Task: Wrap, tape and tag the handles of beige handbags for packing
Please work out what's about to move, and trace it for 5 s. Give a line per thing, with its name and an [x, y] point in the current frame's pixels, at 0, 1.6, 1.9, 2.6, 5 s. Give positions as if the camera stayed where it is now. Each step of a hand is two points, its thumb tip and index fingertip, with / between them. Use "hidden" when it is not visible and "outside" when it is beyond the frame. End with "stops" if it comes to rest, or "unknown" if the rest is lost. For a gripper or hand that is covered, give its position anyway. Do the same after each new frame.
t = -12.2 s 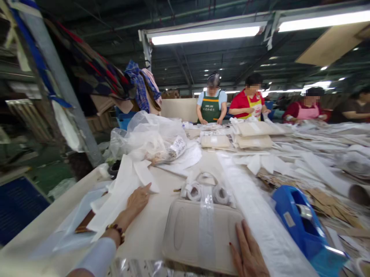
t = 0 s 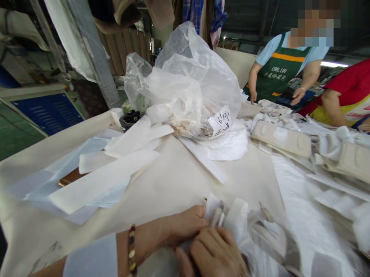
beige handbag with wrapped handles: [243, 258] outside [278, 264] stops
white foam wrapping strip: [212, 212] [203, 215] [229, 226] stops
left hand: [223, 227]/[220, 234] outside unknown
right hand: [190, 239]/[190, 246] [187, 231]/[195, 213] [178, 214]/[191, 215] [184, 225]/[193, 220] outside

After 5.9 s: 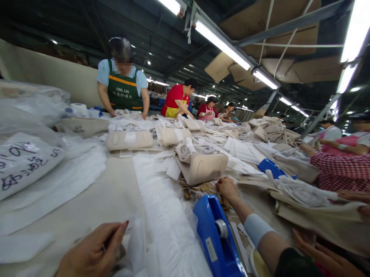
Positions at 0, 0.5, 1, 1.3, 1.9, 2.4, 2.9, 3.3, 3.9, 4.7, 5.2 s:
brown hang tag with string: hidden [225, 184] [230, 169] [202, 181] [144, 228] [155, 211] [164, 231] [163, 231] outside [188, 201] [176, 199]
right hand: [215, 181]/[218, 179] [222, 174]/[224, 172] [228, 155]/[230, 162] [202, 163]/[204, 167] [146, 197]/[151, 207] [156, 187]/[159, 195] [156, 192]/[161, 197] [152, 191]/[161, 196] [151, 262]/[154, 225] [189, 214]/[179, 201] [177, 205]/[188, 205]

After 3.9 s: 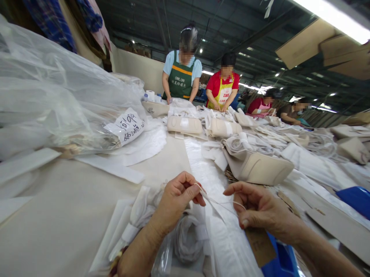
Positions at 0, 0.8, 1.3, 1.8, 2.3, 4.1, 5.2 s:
brown hang tag with string: [260, 245] [273, 190] [252, 183] [239, 187] [229, 184] hidden hidden
left hand: [201, 185]/[196, 189] [195, 184]/[194, 189] [196, 185]/[195, 192] [202, 191]/[198, 198] [210, 205]/[203, 209] [181, 196]/[188, 195] [181, 189]/[182, 193]
right hand: [235, 221]/[227, 197] [273, 201]/[254, 187] [253, 189]/[259, 195] [247, 191]/[242, 185] [226, 202]/[227, 183] [185, 189]/[183, 191] [196, 177]/[192, 178]

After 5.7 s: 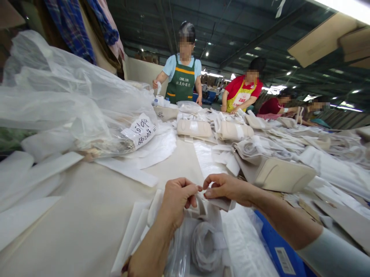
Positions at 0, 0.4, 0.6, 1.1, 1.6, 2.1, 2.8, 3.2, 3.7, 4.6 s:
beige handbag with wrapped handles: [188, 260] [188, 260] [188, 260] [188, 260] [188, 260] [188, 260] [188, 260] [188, 260] [188, 260] outside
brown hang tag with string: [220, 203] [211, 194] [203, 190] [203, 185] [198, 179] [198, 182] [195, 187] [195, 182] [209, 166] [203, 202]
left hand: [201, 187]/[199, 191] [197, 185]/[201, 183] [196, 185]/[201, 180] [203, 183]/[198, 175] [197, 179]/[192, 177] [195, 185]/[191, 182] [193, 183]/[193, 186] [189, 181]/[187, 184] [200, 185]/[201, 179] [196, 183]/[195, 186]
right hand: [203, 195]/[202, 192] [217, 197]/[207, 188] [206, 192]/[205, 193] [206, 181]/[207, 187] [198, 184]/[200, 174] [196, 187]/[190, 193] [201, 185]/[195, 186] [209, 179]/[205, 183] [206, 172]/[204, 177] outside

